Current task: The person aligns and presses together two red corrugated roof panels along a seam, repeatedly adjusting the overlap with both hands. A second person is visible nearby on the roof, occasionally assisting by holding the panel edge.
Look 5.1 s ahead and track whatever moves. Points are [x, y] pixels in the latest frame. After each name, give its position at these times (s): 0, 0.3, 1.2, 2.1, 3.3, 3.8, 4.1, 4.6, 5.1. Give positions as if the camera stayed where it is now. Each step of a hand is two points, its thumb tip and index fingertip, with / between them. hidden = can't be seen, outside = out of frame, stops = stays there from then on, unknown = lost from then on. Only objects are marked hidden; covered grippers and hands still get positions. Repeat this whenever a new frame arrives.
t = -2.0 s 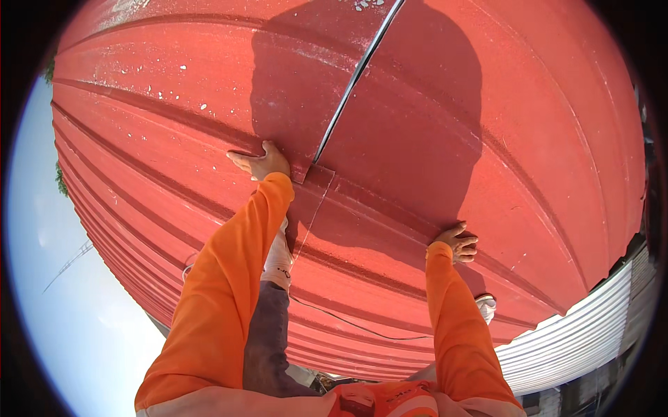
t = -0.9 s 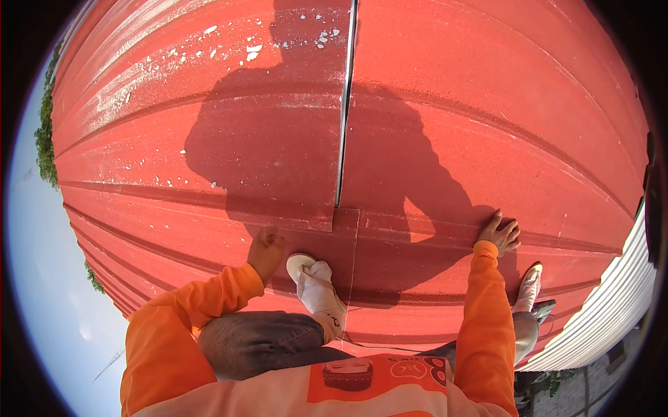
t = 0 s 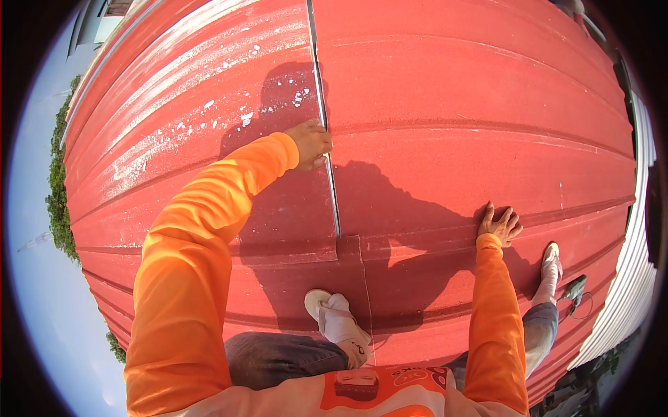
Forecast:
red roof panel with white paint flecks: [198, 125] [205, 115] [193, 135] [191, 135] [205, 139] [211, 143] [210, 142] [212, 135] [210, 132]
left hand: [319, 156]/[317, 151] [313, 152]/[315, 148] [326, 153]/[328, 144] [362, 146]/[348, 140] [333, 139]/[333, 143] [339, 134]/[335, 142] [339, 138]/[324, 135] [340, 139]/[317, 129] [341, 140]/[318, 130]
right hand: [489, 203]/[512, 208] [490, 203]/[513, 208] [398, 155]/[399, 115] [398, 151]/[402, 119] [405, 147]/[411, 113] [418, 189]/[427, 177] [521, 223]/[524, 243] [491, 221]/[482, 231] [487, 220]/[480, 235]

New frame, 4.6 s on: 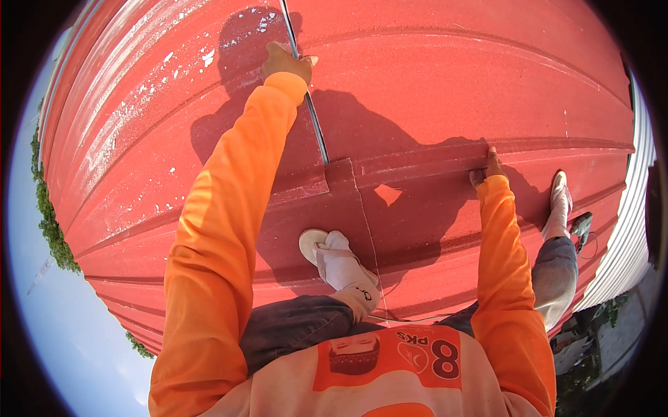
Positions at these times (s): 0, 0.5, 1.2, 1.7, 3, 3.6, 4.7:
red roof panel with white paint flecks: [167, 83] [165, 82] [137, 88] [137, 88] [137, 88] [137, 88] [215, 155]
left hand: [313, 61]/[285, 54] [315, 61]/[286, 55] [304, 86]/[304, 77] [308, 79]/[297, 75] [234, 169]/[230, 159] [320, 201]/[321, 187] [344, 162]/[339, 163]
right hand: [492, 144]/[483, 155] [487, 143]/[481, 159] [490, 145]/[481, 167] [509, 164]/[507, 170] [503, 150]/[507, 154] [474, 165]/[485, 151] [450, 175]/[460, 143]

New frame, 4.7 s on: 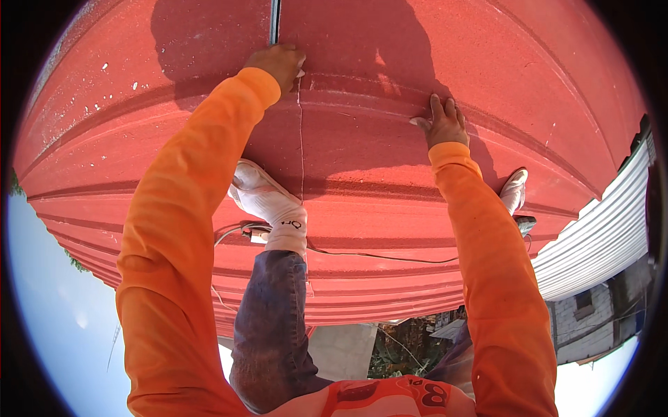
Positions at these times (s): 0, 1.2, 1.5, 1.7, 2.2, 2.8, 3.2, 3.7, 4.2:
red roof panel with white paint flecks: [146, 47] [140, 99] [136, 107] [144, 96] [145, 70] [158, 50] [157, 35] [141, 40] [146, 32]
plain red corrugated roof panel: [470, 52] [445, 47] [439, 32] [441, 29] [442, 11] [452, 33] [453, 46] [454, 29] [451, 35]
left hand: [295, 72]/[289, 71] [294, 74]/[306, 61] [295, 76]/[303, 62] [298, 81]/[304, 68] [294, 87]/[295, 70] [294, 88]/[289, 81] [284, 89]/[283, 82] stops
right hand: [410, 120]/[434, 94] [306, 78]/[308, 74] [304, 78]/[307, 74] [308, 77]/[317, 76] [309, 76]/[312, 83] [326, 78]/[326, 76] [411, 103]/[403, 123] [404, 97]/[398, 109] [403, 99]/[396, 114]

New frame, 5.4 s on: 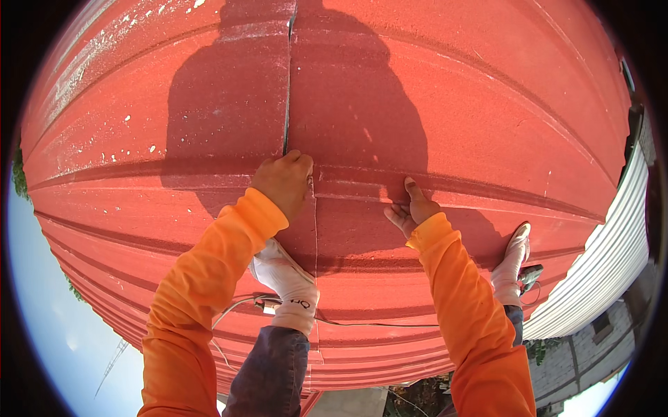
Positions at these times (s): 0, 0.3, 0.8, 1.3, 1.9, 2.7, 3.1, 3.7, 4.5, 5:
red roof panel with white paint flecks: [162, 94] [160, 87] [158, 91] [169, 92] [180, 96] [199, 101] [193, 92] [189, 91] [199, 78] [184, 74]
plain red corrugated roof panel: [459, 94] [465, 97] outside stops
left hand: [301, 185]/[302, 174] [304, 179]/[303, 175] [314, 180]/[315, 169] [332, 171]/[332, 166] [334, 172]/[334, 165] [337, 171]/[336, 164] [336, 169]/[335, 164] [336, 170]/[339, 165] [345, 167]/[346, 160] [343, 163]/[343, 156]
right hand: [407, 176]/[399, 188] [406, 177]/[402, 196] [299, 19]/[318, 35] [309, 7]/[324, 15] [314, 3]/[320, 12] [314, 4]/[311, 6] outside/[311, 5] outside/[303, 13] outside/[311, 3] outside/[314, 3]

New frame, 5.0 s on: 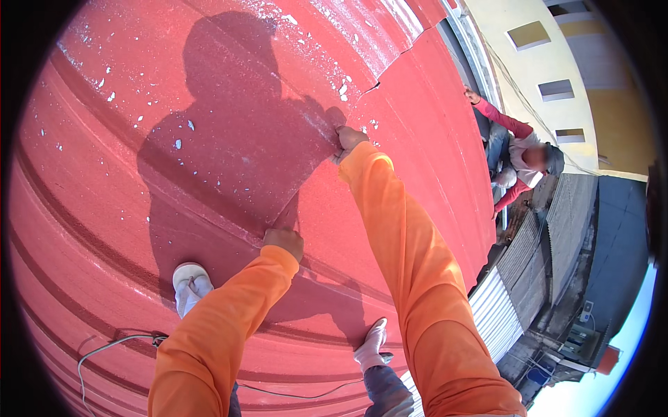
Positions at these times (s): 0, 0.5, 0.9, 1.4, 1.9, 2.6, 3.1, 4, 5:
red roof panel with white paint flecks: [219, 94] [219, 95] [206, 90] [214, 65] [224, 3] outside outside stops
plain red corrugated roof panel: [423, 162] [423, 162] [423, 162] [418, 206] [447, 215] [445, 217] [445, 212] [443, 202] [438, 192]
left hand: [291, 247]/[289, 241] [286, 247]/[284, 244] [276, 243]/[274, 240] [268, 240]/[267, 237] [262, 243]/[266, 230] [268, 237]/[271, 226] [273, 238]/[274, 231] [267, 245]/[277, 231] [276, 242]/[279, 234]
right hand: [338, 126]/[332, 130] [355, 156]/[365, 162] [320, 258]/[333, 247] [300, 264]/[319, 251] [299, 259]/[318, 247] [284, 267]/[319, 248] unknown

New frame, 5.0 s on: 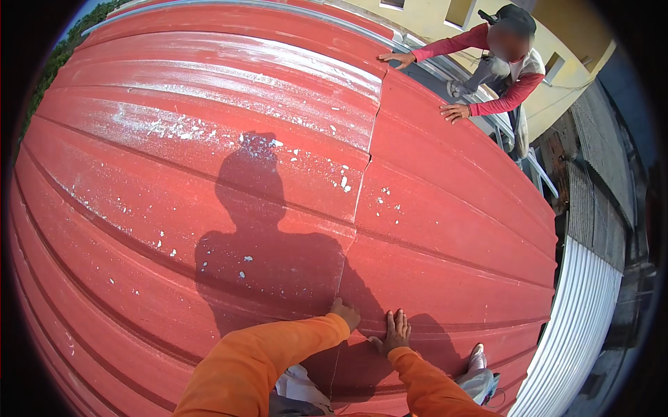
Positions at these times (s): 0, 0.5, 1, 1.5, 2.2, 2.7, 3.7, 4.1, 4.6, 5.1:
red roof panel with white paint flecks: [214, 146] [211, 152] [206, 155] [205, 162] [212, 152] [223, 147] [248, 158] [253, 154] [251, 154] [265, 161]
plain red corrugated roof panel: [454, 224] [452, 217] [452, 218] hidden hidden [459, 234] [450, 252] [451, 252] [449, 250] [440, 256]
left hand: [348, 321]/[349, 313] [350, 319]/[350, 314] [352, 318]/[352, 314] [353, 317]/[353, 314] [351, 317]/[351, 316] [343, 320]/[344, 313] [333, 329]/[337, 313] stops

